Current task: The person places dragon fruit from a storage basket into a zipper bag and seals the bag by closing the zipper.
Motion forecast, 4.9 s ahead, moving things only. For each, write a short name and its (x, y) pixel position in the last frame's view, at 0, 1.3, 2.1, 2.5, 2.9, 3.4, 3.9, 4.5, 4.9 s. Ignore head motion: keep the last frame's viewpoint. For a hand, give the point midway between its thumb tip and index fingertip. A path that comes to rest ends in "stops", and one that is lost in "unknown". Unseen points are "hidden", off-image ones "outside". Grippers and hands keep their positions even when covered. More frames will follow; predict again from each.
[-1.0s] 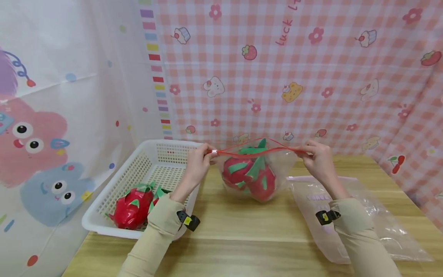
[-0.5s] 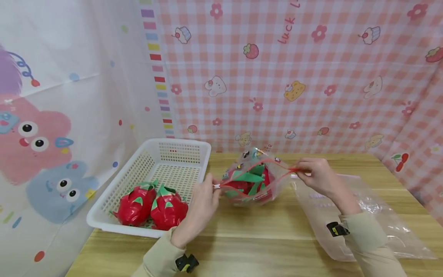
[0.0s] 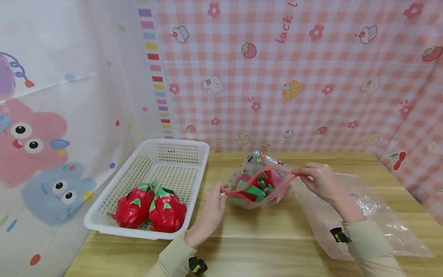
red-zipper bag containing dragon fruits: (259, 182) hidden (255, 184) (250, 181) (250, 180) (251, 177) (252, 178) (256, 186) (258, 189)

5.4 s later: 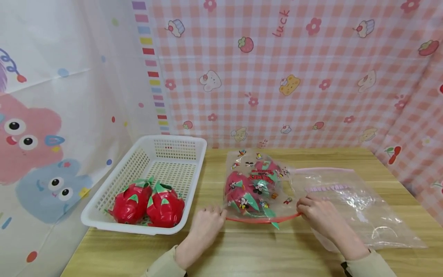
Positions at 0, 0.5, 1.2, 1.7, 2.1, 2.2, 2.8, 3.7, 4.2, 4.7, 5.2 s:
left hand: (218, 211) (228, 220) (270, 221) (272, 207) (271, 214) (269, 221) (221, 212) (214, 215) (212, 216) (217, 220) (213, 221)
right hand: (294, 209) (279, 213) (278, 201) (275, 202) (275, 208) (275, 213) (288, 218) (234, 218) (218, 215) (235, 217) (270, 218)

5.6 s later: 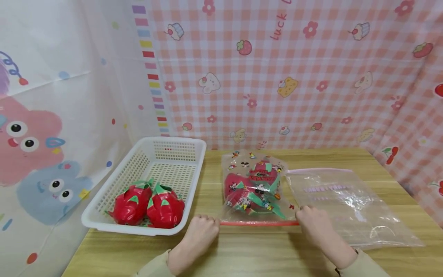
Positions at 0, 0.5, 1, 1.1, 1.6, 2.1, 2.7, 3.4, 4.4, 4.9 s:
red-zipper bag containing dragon fruits: (257, 189) (254, 188) (240, 177) (238, 175) (235, 175) stops
clear pink-zipper bag: (346, 206) (346, 206) (346, 206) (346, 206) (346, 206) (346, 206) (341, 207) (342, 202) (330, 163) (337, 150)
left hand: (213, 220) (252, 203) (235, 190) (233, 187) (251, 186) (297, 194) (303, 196) (303, 194) (276, 159) (278, 142)
right hand: (298, 218) (267, 199) (250, 186) (248, 184) (273, 183) (339, 175) (359, 183) (367, 181) (362, 153) (375, 149)

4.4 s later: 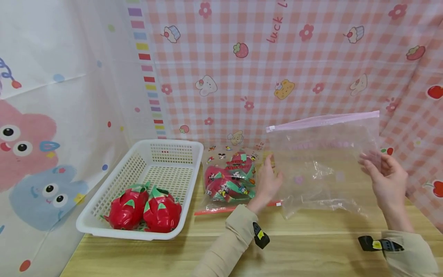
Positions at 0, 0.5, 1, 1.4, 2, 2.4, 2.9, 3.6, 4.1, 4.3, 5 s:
clear pink-zipper bag: (327, 165) (333, 153) (315, 162) (300, 171) (292, 171) (296, 171) (291, 169) stops
red dragon fruit with green leaves: (162, 213) (162, 213) (162, 213) (162, 213) (162, 213) (162, 213) (162, 213) (162, 213) (163, 216) (163, 215) (170, 197)
left hand: (273, 161) (275, 144) (286, 153) (280, 167) (274, 176) (268, 183) (268, 177) (186, 182) (172, 198) (172, 200) (180, 189)
right hand: (358, 155) (371, 151) (344, 175) (332, 171) (291, 158) (304, 144) (295, 145) (295, 148) stops

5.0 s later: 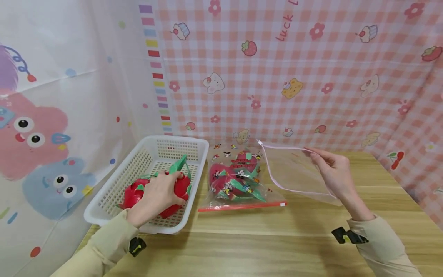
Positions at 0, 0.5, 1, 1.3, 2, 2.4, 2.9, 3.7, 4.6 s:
clear pink-zipper bag: (299, 172) (299, 173) (299, 172) (299, 171) (303, 173) (304, 177) (306, 181) (313, 185) (314, 183)
red dragon fruit with green leaves: (174, 192) (192, 173) (207, 163) (222, 163) (247, 163) (257, 164) (271, 169) (280, 174) (281, 175)
left hand: (184, 186) (200, 174) (215, 169) (232, 174) (263, 175) (274, 179) (284, 189) (290, 197) (290, 193)
right hand: (303, 150) (303, 150) (304, 149) (303, 148) (301, 149) (298, 150) (296, 150) stops

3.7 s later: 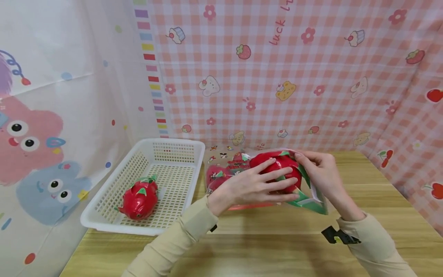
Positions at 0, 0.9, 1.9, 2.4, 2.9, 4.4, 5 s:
clear pink-zipper bag: (307, 183) (308, 181) (310, 185) (300, 187) (297, 175) (294, 171) (295, 171)
red dragon fruit with green leaves: (276, 173) (277, 174) (288, 173) (290, 179) (285, 176) (286, 184) (286, 184)
left hand: (286, 196) (286, 191) (286, 194) (273, 169) (269, 156) (246, 151) (186, 165)
right hand: (288, 153) (288, 151) (292, 151) (301, 144) (315, 138) (309, 139) (309, 140)

